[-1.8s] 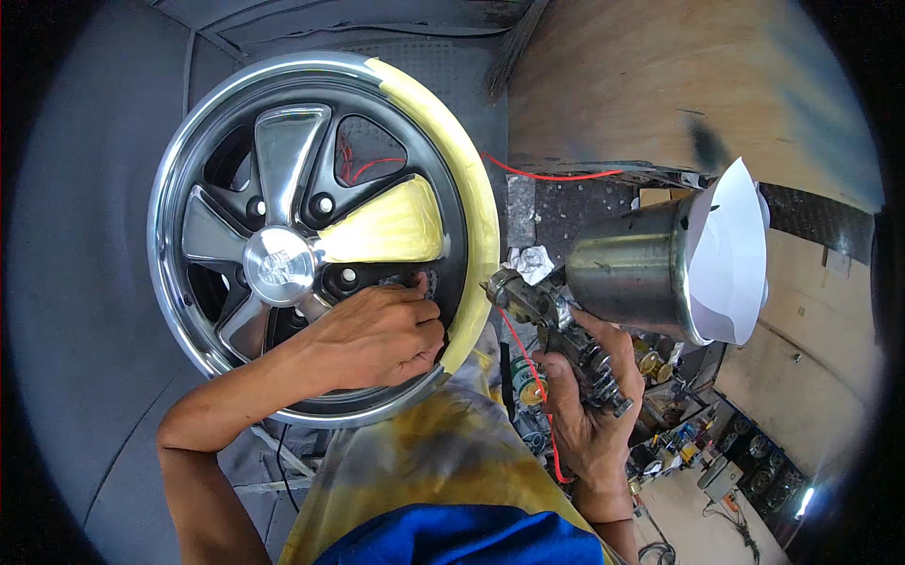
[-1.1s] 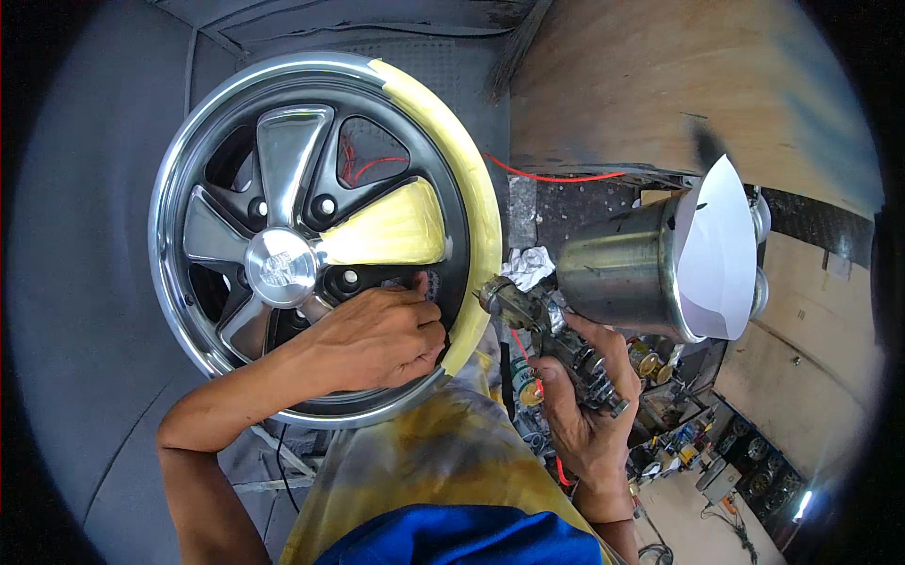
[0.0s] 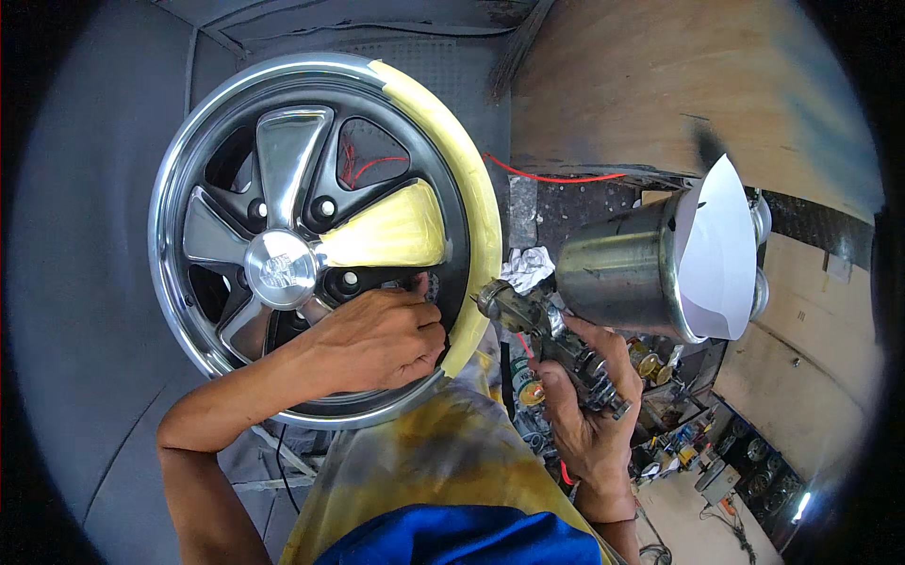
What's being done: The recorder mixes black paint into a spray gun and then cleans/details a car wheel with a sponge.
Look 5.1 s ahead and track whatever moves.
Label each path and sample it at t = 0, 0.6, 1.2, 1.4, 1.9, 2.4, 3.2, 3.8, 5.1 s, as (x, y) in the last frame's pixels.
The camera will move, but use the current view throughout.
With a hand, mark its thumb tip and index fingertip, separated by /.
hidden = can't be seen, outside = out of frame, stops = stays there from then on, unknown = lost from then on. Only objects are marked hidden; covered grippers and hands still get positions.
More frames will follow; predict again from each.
right hand: (534, 372)/(558, 324) (543, 357)/(570, 311) (541, 376)/(565, 328) (537, 379)/(561, 332) (542, 359)/(567, 315) (545, 356)/(568, 309) (544, 357)/(570, 312) (540, 365)/(563, 319) (543, 368)/(565, 322)

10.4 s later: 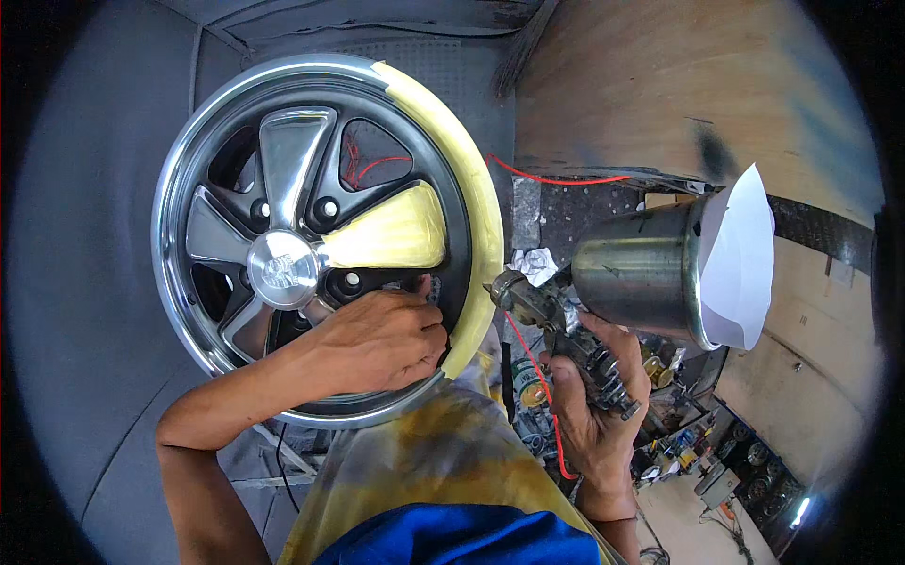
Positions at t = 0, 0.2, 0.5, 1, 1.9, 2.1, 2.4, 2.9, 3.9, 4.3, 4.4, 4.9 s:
metal spray gun with paper-lined cup: (619, 297) (615, 299) (607, 304) (618, 288) (613, 297) (617, 290) (626, 288) (612, 302) (612, 323) (643, 404) (640, 408) (636, 397)
left hand: (433, 360)/(420, 346) (434, 360)/(420, 346) (432, 359)/(418, 345) (433, 361)/(420, 347) (434, 361)/(421, 347) (434, 361)/(420, 347) (434, 360)/(421, 348) (433, 360)/(424, 346) (435, 350)/(416, 340) (502, 382)/(484, 381) (539, 370)/(520, 369) (435, 305)/(453, 306)
right hand: (547, 364)/(572, 318) (544, 369)/(570, 323) (537, 378)/(561, 335) (543, 361)/(569, 312) (542, 373)/(566, 327) (547, 363)/(570, 316) (558, 352)/(585, 314) (545, 371)/(572, 331) (546, 396)/(573, 352) (583, 456)/(605, 422) (591, 462)/(608, 431) (602, 432)/(610, 411)

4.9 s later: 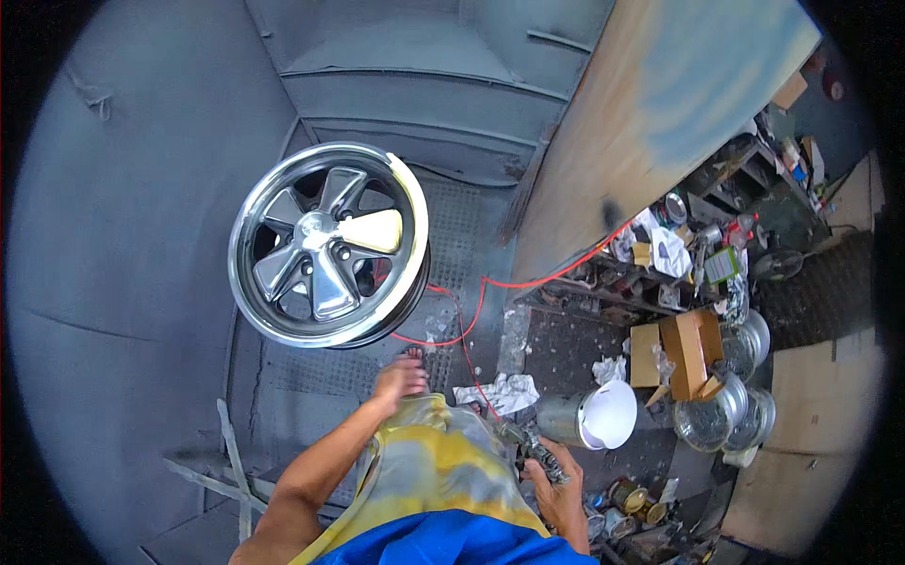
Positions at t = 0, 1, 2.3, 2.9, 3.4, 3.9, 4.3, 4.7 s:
metal spray gun with paper-lined cup: (563, 429) (552, 369) (494, 375) (605, 316) (535, 339) (497, 337) (503, 328) (516, 326)
chrome five-spoke wheel with yellow masking tape: (324, 240) (340, 250) (342, 251) (325, 247) stops
left hand: (402, 354)/(418, 365) (297, 351)/(310, 340) (319, 350)/(340, 346) (396, 407)/(394, 408) (370, 311)/(368, 304) (366, 311)/(370, 305) (363, 306)/(371, 299) (361, 306)/(373, 299)
right hand: (526, 464)/(536, 444) (520, 405)/(527, 391) (474, 428)/(480, 403) (550, 351)/(571, 329) (481, 364)/(507, 355) (426, 365)/(453, 352) (433, 356)/(462, 345) (447, 351)/(477, 340)

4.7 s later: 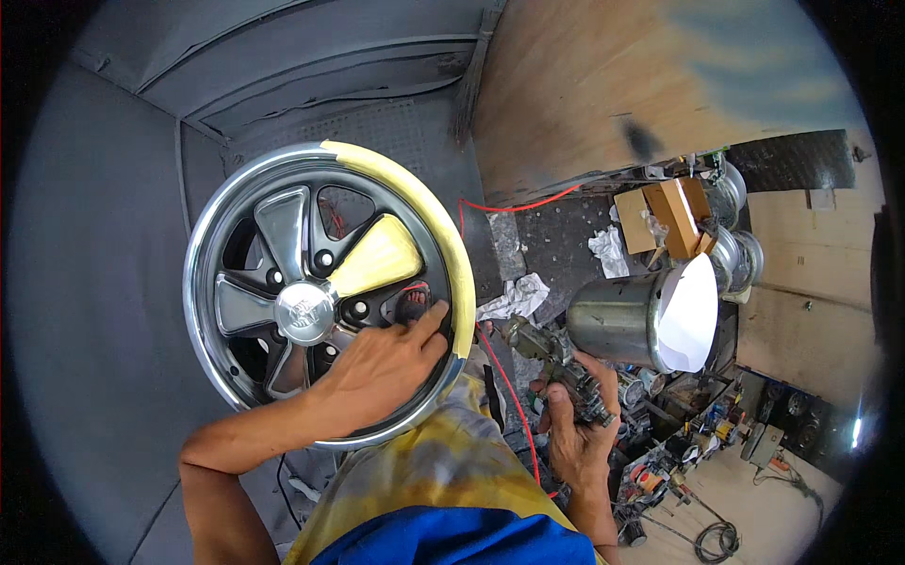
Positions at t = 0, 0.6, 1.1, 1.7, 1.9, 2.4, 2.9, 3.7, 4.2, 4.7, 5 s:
metal spray gun with paper-lined cup: (605, 335) (671, 309) (603, 314) (557, 296) (555, 295) (551, 291) (558, 288) (553, 299) (546, 296) (551, 292) (560, 288)
left hand: (413, 363)/(421, 347) (433, 386)/(429, 374) (390, 372)/(399, 350) (386, 373)/(398, 346) stops
right hand: (547, 388)/(567, 358) (602, 340)/(625, 318) (538, 369)/(566, 337) (497, 362)/(517, 320) (496, 362)/(517, 319) (494, 360)/(514, 316) (496, 356)/(519, 313) (495, 366)/(515, 325) (491, 362)/(510, 324) (494, 361)/(513, 319) (499, 355)/(519, 316)

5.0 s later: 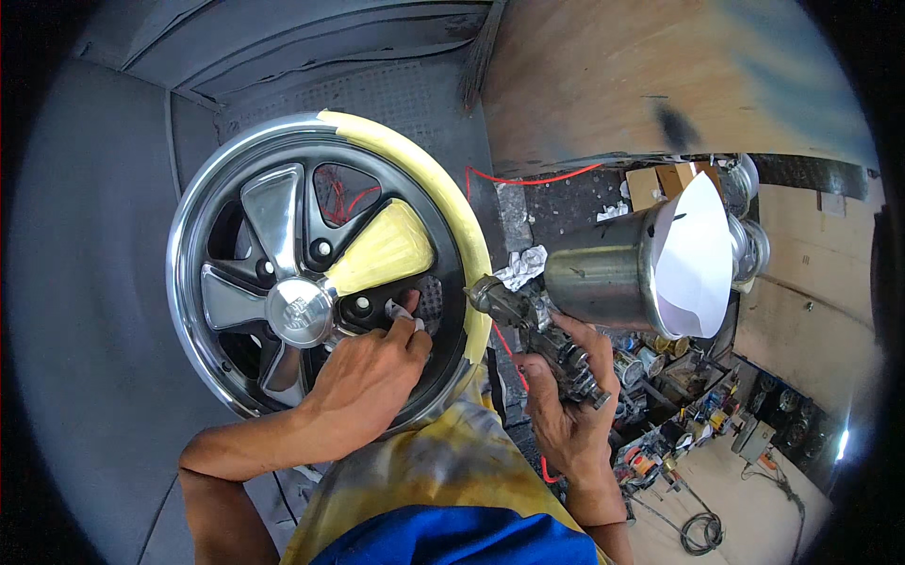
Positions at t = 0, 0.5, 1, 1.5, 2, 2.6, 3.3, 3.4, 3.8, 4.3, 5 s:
left hand: (390, 370)/(405, 339) (390, 370)/(404, 341) (389, 372)/(406, 343) (407, 365)/(407, 348) (389, 369)/(404, 346) (392, 370)/(405, 348) (409, 366)/(407, 351) (408, 366)/(407, 350) (406, 369)/(406, 351) (406, 369)/(408, 349) (394, 377)/(405, 353)
right hand: (519, 364)/(544, 322) (516, 374)/(540, 333) (517, 361)/(542, 320) (524, 366)/(550, 325) (523, 373)/(546, 335) (527, 367)/(554, 325) (527, 376)/(551, 335) (526, 376)/(552, 334) (527, 368)/(553, 325) (529, 379)/(553, 338) (533, 360)/(561, 318)

